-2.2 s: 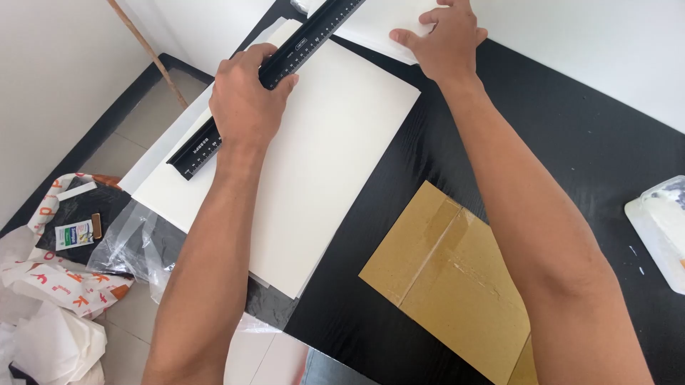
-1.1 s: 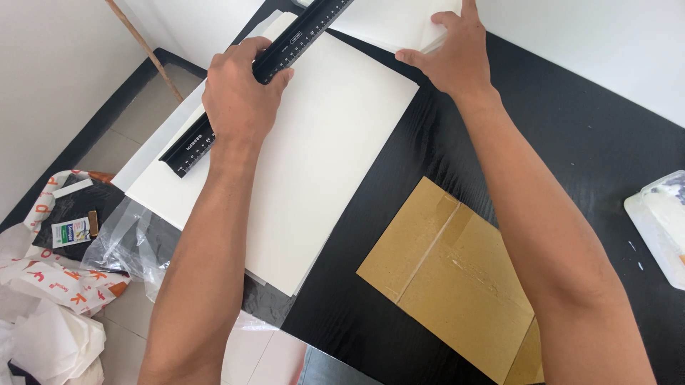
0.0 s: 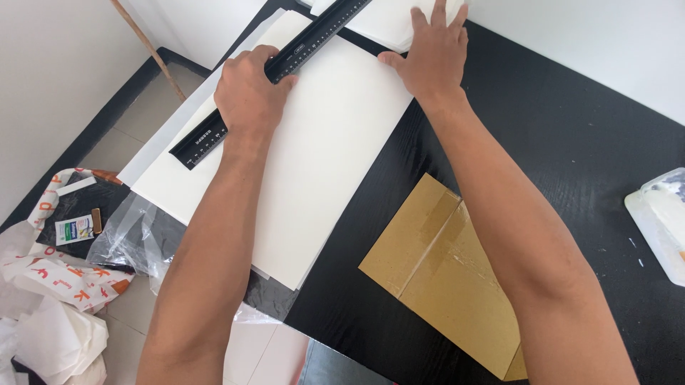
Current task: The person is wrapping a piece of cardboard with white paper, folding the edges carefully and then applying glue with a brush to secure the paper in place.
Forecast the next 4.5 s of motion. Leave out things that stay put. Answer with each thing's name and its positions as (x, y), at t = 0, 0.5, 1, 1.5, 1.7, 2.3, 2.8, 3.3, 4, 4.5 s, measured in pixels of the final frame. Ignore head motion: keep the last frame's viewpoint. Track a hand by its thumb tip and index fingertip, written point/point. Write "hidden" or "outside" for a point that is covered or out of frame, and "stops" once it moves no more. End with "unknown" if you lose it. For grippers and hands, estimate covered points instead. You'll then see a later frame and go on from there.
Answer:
black metal ruler: (280, 66) (280, 72) (279, 74) (277, 75) (277, 76) (276, 77) (279, 77) (301, 78) (318, 98) (318, 98)
brown cardboard template: (453, 272) (453, 272) (453, 272) (453, 272) (453, 272) (453, 272) (453, 272) (453, 272) (582, 355) (575, 362)
white paper sheet: (295, 152) (295, 152) (295, 152) (293, 155) (294, 156) (293, 157) (304, 167) (357, 205) (448, 236) (451, 236)
stack of folded white paper bags: (387, 18) (400, 25) stops
left hand: (291, 81)/(273, 54) (291, 82)/(272, 57) (291, 79)/(272, 57) (291, 80)/(272, 57) (292, 80)/(272, 58) (292, 79)/(273, 59) (291, 83)/(280, 53) (300, 92)/(301, 50) (495, 246)/(497, 217) (498, 248)/(504, 225)
right hand: (381, 52)/(417, 6) (321, 245)/(317, 232) (319, 234)/(314, 233) (316, 239)/(326, 233) (316, 245)/(324, 231) (311, 239)/(322, 238) (326, 241)/(329, 252) (400, 295)/(404, 299) outside/(681, 340) (633, 384)/(672, 353)

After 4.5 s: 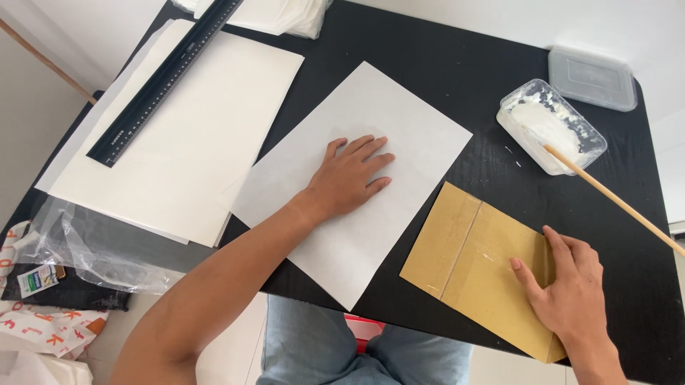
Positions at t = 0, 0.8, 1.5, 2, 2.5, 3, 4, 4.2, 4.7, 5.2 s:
brown cardboard template: (490, 267) (486, 182) (416, 162) (403, 174) (405, 173) (402, 171) (406, 174) (405, 172) stops
white paper sheet: (352, 180) (368, 199) (390, 212) (389, 204) stops
left hand: (386, 177)/(391, 158) (369, 170)/(364, 146) (358, 186)/(358, 149) (351, 178)/(351, 152) (346, 171)/(348, 150) (348, 172)/(350, 154) stops
right hand: (517, 262)/(547, 230) (563, 178)/(562, 167) (479, 163)/(474, 137) (459, 174)/(456, 166) (464, 178)/(457, 164) (459, 178)/(455, 165) (461, 182)/(457, 164) (459, 183)/(456, 164) stops

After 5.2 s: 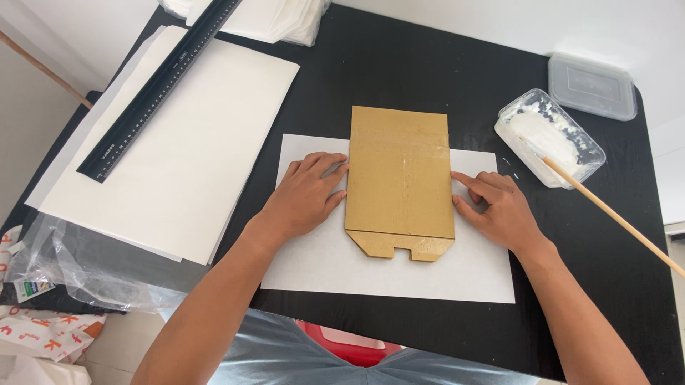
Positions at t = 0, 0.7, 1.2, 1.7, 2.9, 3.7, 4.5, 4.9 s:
white paper sheet: (389, 217) (388, 216) (389, 217) (388, 217) (423, 225) (423, 221) (422, 223) (416, 228)
left hand: (345, 191)/(347, 170) (345, 191)/(347, 170) (328, 180)/(300, 147) (314, 190)/(305, 138) (454, 219)/(401, 210) (392, 208)/(402, 188) stops
right hand: (453, 195)/(453, 176) (453, 195)/(452, 176) (454, 195)/(453, 176) (455, 197)/(453, 177) (458, 194)/(453, 179) (460, 193)/(454, 180) (453, 198)/(448, 183) (444, 200)/(439, 184)

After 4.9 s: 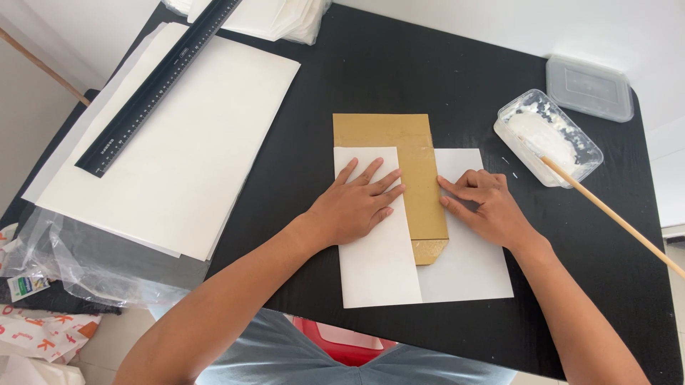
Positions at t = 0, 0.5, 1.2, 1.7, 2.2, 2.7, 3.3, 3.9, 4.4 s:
white paper sheet: (415, 225) (414, 224) (416, 222) (416, 221) (417, 222) (417, 219) (397, 224) stops
left hand: (391, 209)/(404, 188) (394, 209)/(407, 188) (396, 211)/(405, 187) (396, 211)/(404, 188) (395, 210)/(405, 186) (395, 210)/(406, 190) (391, 204)/(390, 177) (388, 202)/(391, 171) (375, 198)/(380, 173)
right hand: (443, 198)/(438, 181) (442, 196)/(436, 182) (449, 187)/(475, 147) (447, 198)/(464, 157) (479, 197)/(505, 148) (478, 193)/(489, 209) (408, 210)/(416, 211) (399, 195)/(395, 172) (393, 196)/(400, 159)

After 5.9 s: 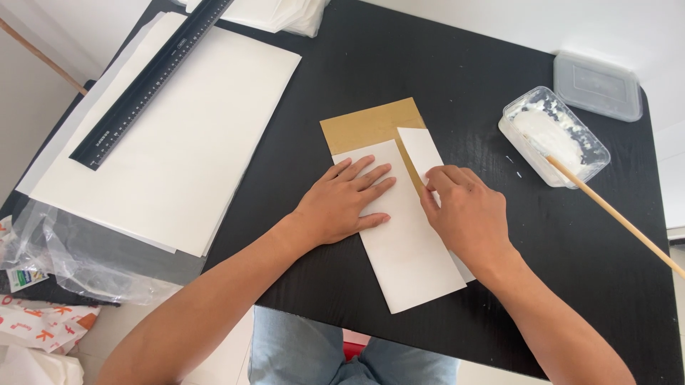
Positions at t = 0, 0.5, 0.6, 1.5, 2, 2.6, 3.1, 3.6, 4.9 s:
brown cardboard template: (390, 176) (389, 176) (389, 177) (390, 177) (393, 178) (394, 184) (403, 181) (400, 173) (399, 173)
white paper sheet: (399, 217) (399, 218) (399, 218) (400, 217) (406, 214) (401, 232) (403, 231) (390, 212) (388, 210)
left hand: (391, 217)/(394, 180) (390, 217)/(393, 179) (390, 217)/(391, 176) (388, 197)/(386, 161) (368, 165)/(363, 124) (324, 161)/(345, 182) (350, 223)/(348, 188) (327, 175)/(340, 162) (344, 184)/(344, 160)
right hand: (430, 190)/(431, 191) (409, 197)/(409, 192) (408, 197)/(409, 191) (418, 200)/(421, 169) (467, 186)/(468, 148) (484, 180)/(487, 181) (473, 187)/(451, 155) (463, 195)/(452, 170) (453, 197)/(453, 173)

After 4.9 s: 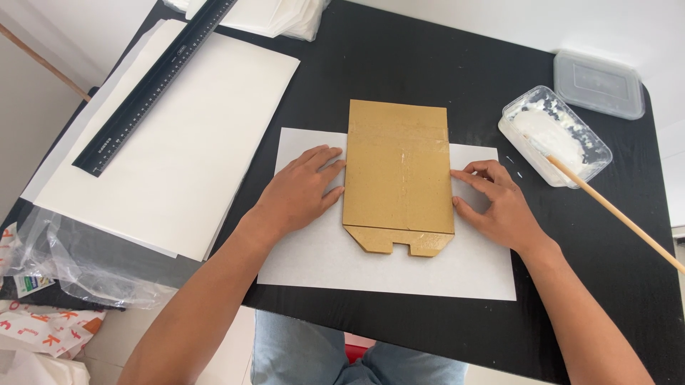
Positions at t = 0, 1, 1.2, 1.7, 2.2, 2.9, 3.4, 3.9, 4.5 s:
white paper sheet: (387, 214) (388, 213) (387, 213) (388, 214) (388, 214) (420, 225) (422, 220) stops
left hand: (343, 188)/(343, 164) (343, 188)/(343, 165) (343, 188)/(342, 165) (324, 173)/(304, 139) (313, 182)/(302, 133) (431, 182)/(390, 170) (436, 210)/(405, 190) (391, 195)/(400, 186) (398, 199)/(407, 186)
right hand: (453, 200)/(453, 176) (452, 200)/(453, 175) (453, 199)/(453, 173) (458, 198)/(461, 171) (458, 195)/(457, 170) (463, 192)/(453, 179) (465, 193)/(453, 178) (465, 193)/(454, 176) (470, 189)/(498, 155)

